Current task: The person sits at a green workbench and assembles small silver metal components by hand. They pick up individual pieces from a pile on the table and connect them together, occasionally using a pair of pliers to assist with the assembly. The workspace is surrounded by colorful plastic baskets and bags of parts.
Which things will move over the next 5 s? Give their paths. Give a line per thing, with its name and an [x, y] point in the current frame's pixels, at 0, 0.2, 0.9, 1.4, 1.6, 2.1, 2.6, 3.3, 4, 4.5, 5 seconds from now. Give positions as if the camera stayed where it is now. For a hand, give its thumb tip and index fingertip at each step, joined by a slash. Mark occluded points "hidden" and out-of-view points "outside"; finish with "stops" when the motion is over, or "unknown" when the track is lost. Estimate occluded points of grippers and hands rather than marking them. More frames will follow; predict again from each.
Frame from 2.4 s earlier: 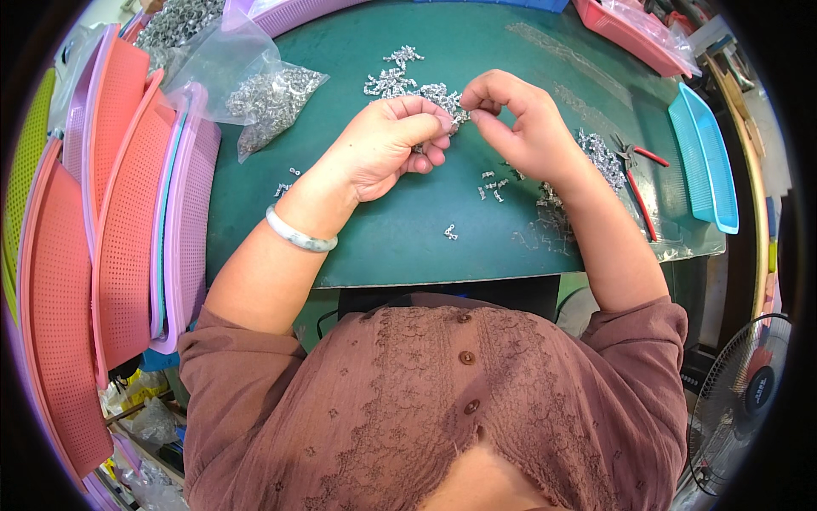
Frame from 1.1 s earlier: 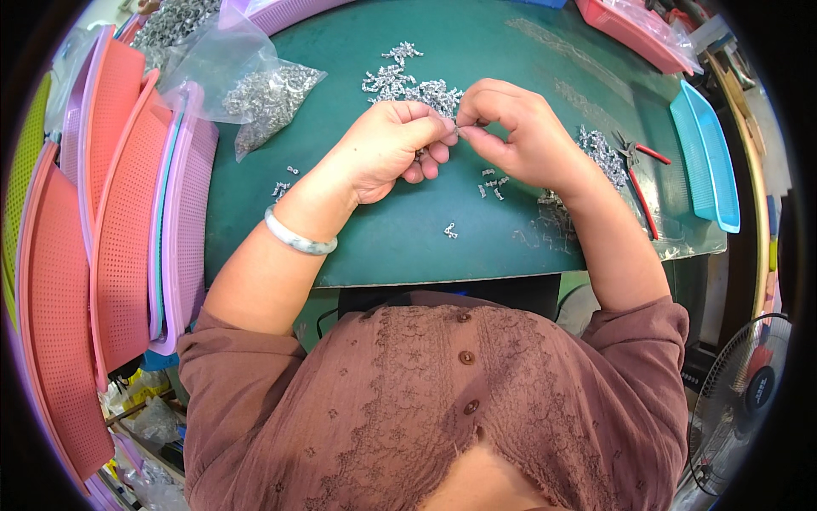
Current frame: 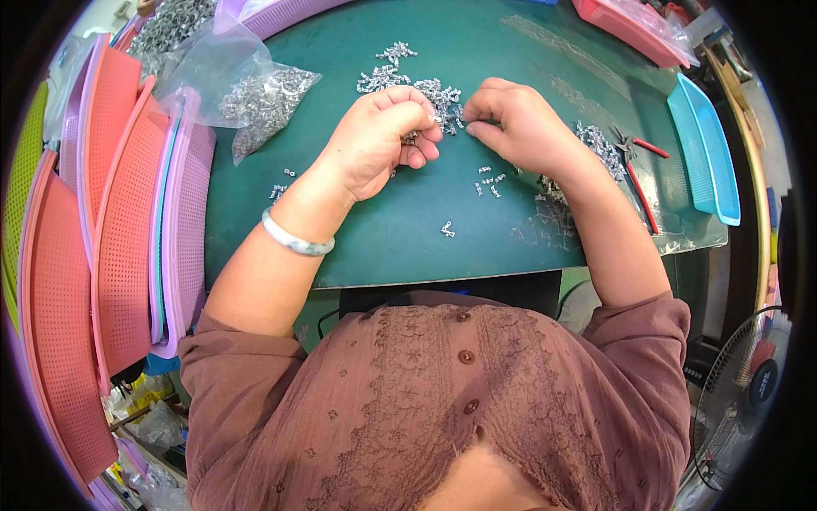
bunch of small silver metal parts: [411, 138] [407, 136] [411, 145] [414, 146] [413, 147] [412, 141] [408, 136] [412, 148] [410, 136] [416, 151] [419, 153]
left hand: [428, 113]/[433, 118] [416, 109]/[417, 117] [436, 115]/[442, 124] [442, 116]/[448, 122] [440, 117]/[447, 123] [435, 116]/[437, 119] [425, 113]/[434, 113] [444, 122]/[442, 125] [422, 116]/[431, 110] [441, 123]/[445, 133] [446, 124]/[448, 133]
right hand: [478, 127]/[477, 122] [474, 135]/[473, 130] [471, 124]/[472, 117] [470, 124]/[463, 111] [468, 134]/[465, 129] [465, 140]/[462, 133] [460, 137]/[462, 131] [464, 138]/[455, 126] [477, 141]/[468, 134] [472, 130]/[468, 124] [470, 120]/[457, 109]

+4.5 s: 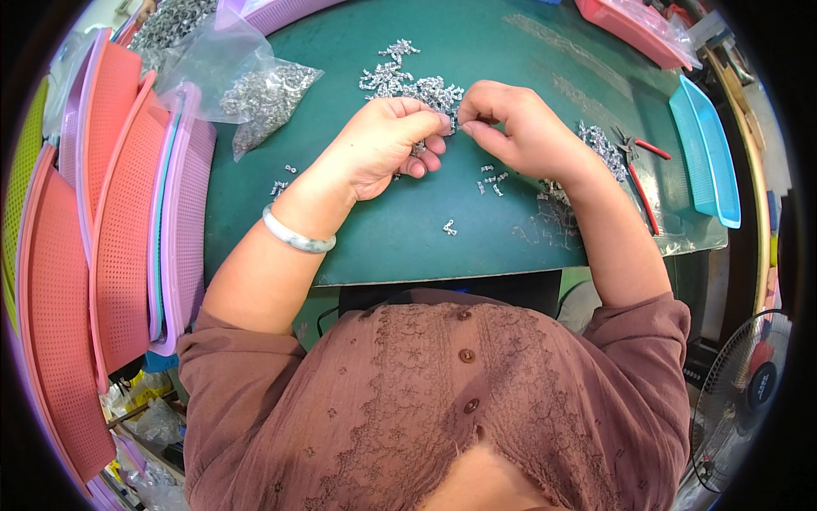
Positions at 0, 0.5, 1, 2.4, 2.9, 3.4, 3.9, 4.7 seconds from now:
left hand: [443, 121]/[447, 130] [449, 122]/[450, 131] [444, 134]/[444, 138] [445, 125]/[446, 130] [419, 122]/[433, 111] [447, 116]/[451, 135] [446, 115]/[450, 124] [423, 117]/[436, 111]
right hand: [474, 128]/[471, 122] [472, 118]/[459, 107] [470, 134]/[461, 128] [479, 127]/[470, 120] [479, 131]/[478, 124] [471, 120]/[470, 113] [472, 121]/[468, 110] [472, 132]/[473, 125]

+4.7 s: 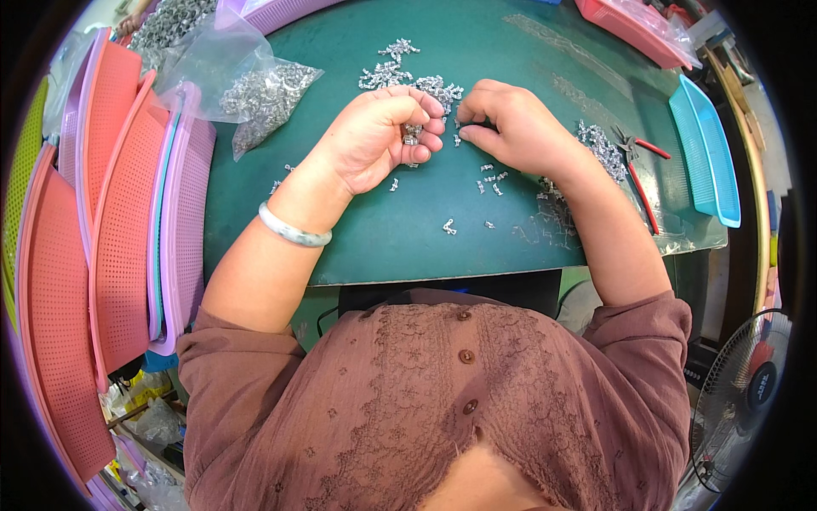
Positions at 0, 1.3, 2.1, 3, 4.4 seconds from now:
left hand: [422, 117]/[436, 110] [441, 112]/[446, 122] [443, 119]/[444, 120] [435, 111]/[441, 117] [427, 117]/[440, 110]
right hand: [471, 132]/[472, 124] [466, 118]/[464, 108] [470, 141]/[459, 135] [471, 147]/[471, 140] [487, 118]/[477, 108]

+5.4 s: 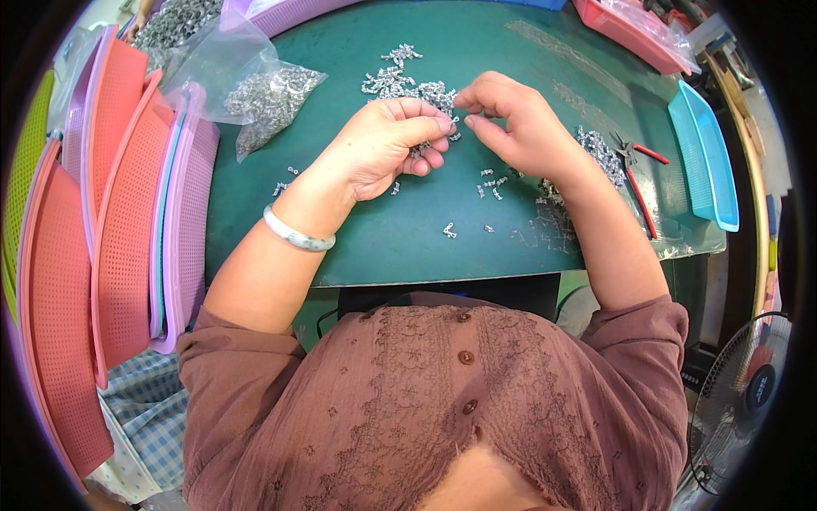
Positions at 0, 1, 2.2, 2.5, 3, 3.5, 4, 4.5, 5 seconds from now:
bunch of small silver metal parts: [417, 149] [419, 149] [410, 135] [422, 145] [418, 142] [413, 131] [417, 145] [418, 147] [416, 152]
left hand: [447, 122]/[450, 127] [442, 120]/[451, 130] [423, 110]/[422, 114] [443, 113]/[450, 122] [443, 112]/[443, 118] [417, 110]/[427, 106] [437, 114]/[443, 125] [444, 119]/[446, 129] [446, 127]/[447, 127]
right hand: [472, 125]/[467, 114] [471, 124]/[474, 114] [469, 118]/[463, 108] [468, 117]/[461, 107] [469, 122]/[454, 114] [479, 131]/[466, 125] [468, 127]/[465, 118] [466, 125]/[452, 95] [475, 116]/[458, 93]

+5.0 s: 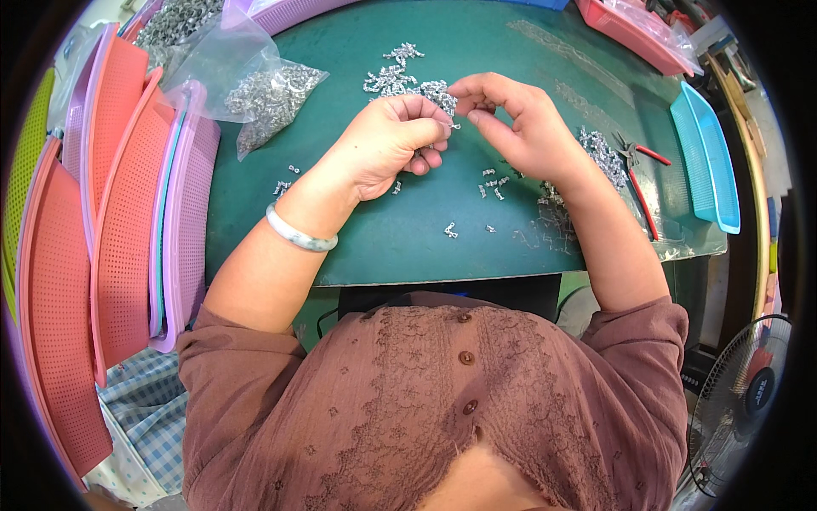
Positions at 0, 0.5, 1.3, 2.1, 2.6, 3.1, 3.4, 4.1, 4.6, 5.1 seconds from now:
left hand: [447, 127]/[448, 127] [439, 111]/[444, 121] [434, 106]/[438, 119] [435, 114]/[441, 121] [445, 119]/[449, 126] [448, 126]/[449, 125] [435, 118]/[443, 115] [452, 122]/[453, 127] [453, 130]/[454, 131] [447, 116]/[454, 128]
right hand: [477, 115]/[460, 92] [480, 120]/[459, 110] [477, 135]/[468, 127] [469, 127]/[469, 119] [468, 128]/[461, 112] [473, 133]/[467, 130] [480, 123]/[468, 111] [478, 118]/[464, 98] [478, 132]/[473, 122] [480, 131]/[477, 124]

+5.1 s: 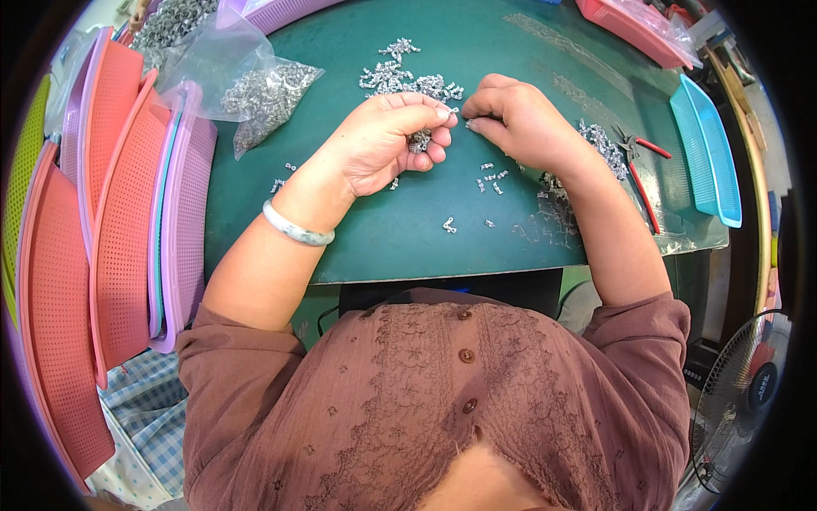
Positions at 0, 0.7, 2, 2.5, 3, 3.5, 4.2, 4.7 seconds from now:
left hand: [443, 111]/[450, 123] [434, 109]/[443, 116] [442, 115]/[447, 114] [431, 102]/[439, 116] [442, 112]/[444, 122] [448, 118]/[446, 119] [448, 118]/[449, 113] [423, 110]/[433, 105]
right hand: [477, 125]/[474, 118] [478, 109]/[473, 103] [464, 131]/[457, 122] [464, 120]/[463, 113] [466, 119]/[460, 103] [452, 138]/[451, 123] [449, 130]/[446, 123] [460, 107]/[454, 99]

